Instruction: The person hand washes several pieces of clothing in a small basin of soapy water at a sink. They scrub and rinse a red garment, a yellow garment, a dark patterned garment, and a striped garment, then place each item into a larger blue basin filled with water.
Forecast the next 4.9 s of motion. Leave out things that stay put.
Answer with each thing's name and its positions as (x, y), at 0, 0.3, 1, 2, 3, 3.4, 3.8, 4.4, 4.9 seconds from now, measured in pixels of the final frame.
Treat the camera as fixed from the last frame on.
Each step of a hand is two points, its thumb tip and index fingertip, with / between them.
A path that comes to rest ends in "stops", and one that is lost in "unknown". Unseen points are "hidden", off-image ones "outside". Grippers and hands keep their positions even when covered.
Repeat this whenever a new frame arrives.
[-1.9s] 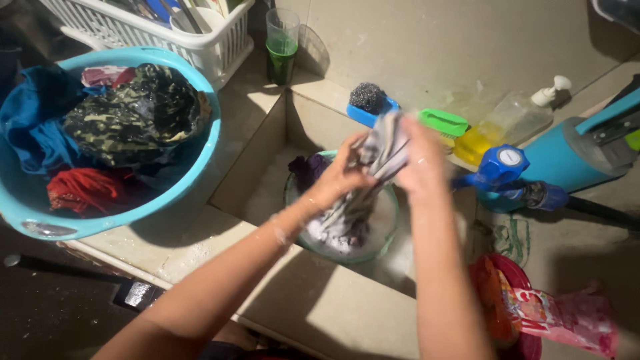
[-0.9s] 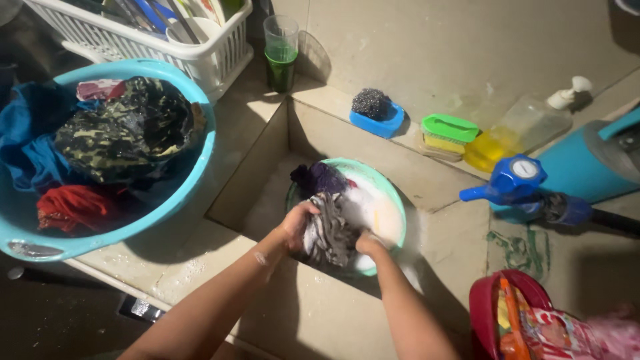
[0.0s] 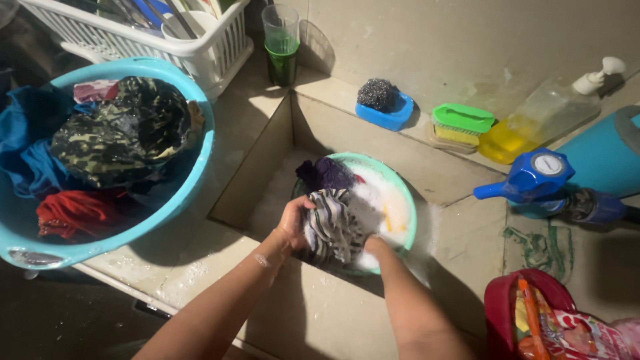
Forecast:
striped garment: (333, 228) (337, 229) (331, 227) (370, 237) (342, 231) (369, 202) (340, 222) (358, 210) (371, 196)
white soap bar: hidden hidden (374, 249) (367, 210) hidden hidden hidden hidden hidden
left hand: (312, 205)/(335, 204) (312, 207)/(334, 206) (314, 209)/(335, 209) (373, 201)/(385, 209) (349, 235)/(353, 240) (389, 163)/(399, 164) (366, 162)/(378, 170) (391, 158)/(399, 174) (331, 121)/(375, 127)
right hand: (362, 244)/(361, 241) (370, 220)/(372, 215) (364, 233)/(361, 235) (358, 196)/(379, 192) (369, 182)/(371, 170) (398, 199)/(402, 183) (371, 180)/(363, 170) (377, 223)/(396, 209) (430, 209)/(426, 186)

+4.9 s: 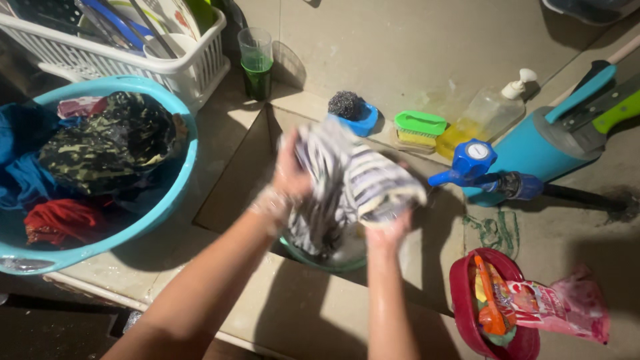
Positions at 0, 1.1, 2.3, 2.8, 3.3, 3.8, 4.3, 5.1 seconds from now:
striped garment: (342, 188) (315, 210) (328, 225) (319, 221) (307, 226) (316, 215) (335, 217) (329, 220)
left hand: (303, 124)/(340, 128) (329, 164)/(341, 171) (312, 170)/(329, 163) (332, 154)/(332, 174) (310, 166)/(329, 169) (332, 150)/(329, 168) (299, 167)/(304, 173) (345, 207)/(346, 208)
right hand: (393, 198)/(389, 180) (320, 187)/(334, 161) (293, 184)/(297, 181) (331, 196)/(331, 183) (311, 171)/(311, 162) (333, 182)/(333, 186) (287, 191)/(297, 176) (336, 133)/(352, 115)

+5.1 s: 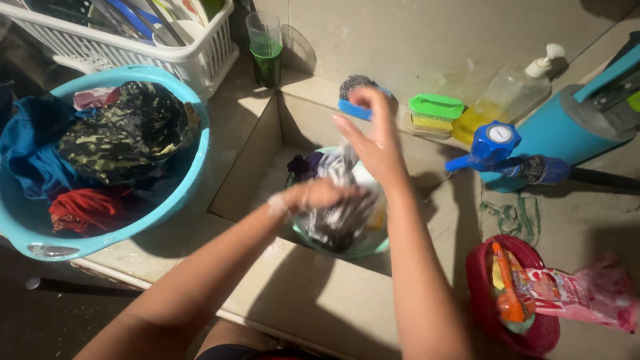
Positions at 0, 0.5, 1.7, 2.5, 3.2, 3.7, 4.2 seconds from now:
striped garment: (338, 208) (353, 150) (324, 220) (376, 150) (352, 178) (329, 197) (324, 198)
left hand: (354, 194)/(355, 195) (326, 77)/(351, 87) (342, 175)/(347, 180) (309, 173)/(304, 172) (321, 188)/(324, 196) (337, 194)/(344, 178) (318, 156)/(332, 162)
right hand: (343, 118)/(359, 98) (406, 176)/(400, 165) (327, 207)/(345, 175) (516, 46)/(381, 70) (394, 129)/(380, 128) (331, 197)/(339, 164) (361, 169)/(348, 162)

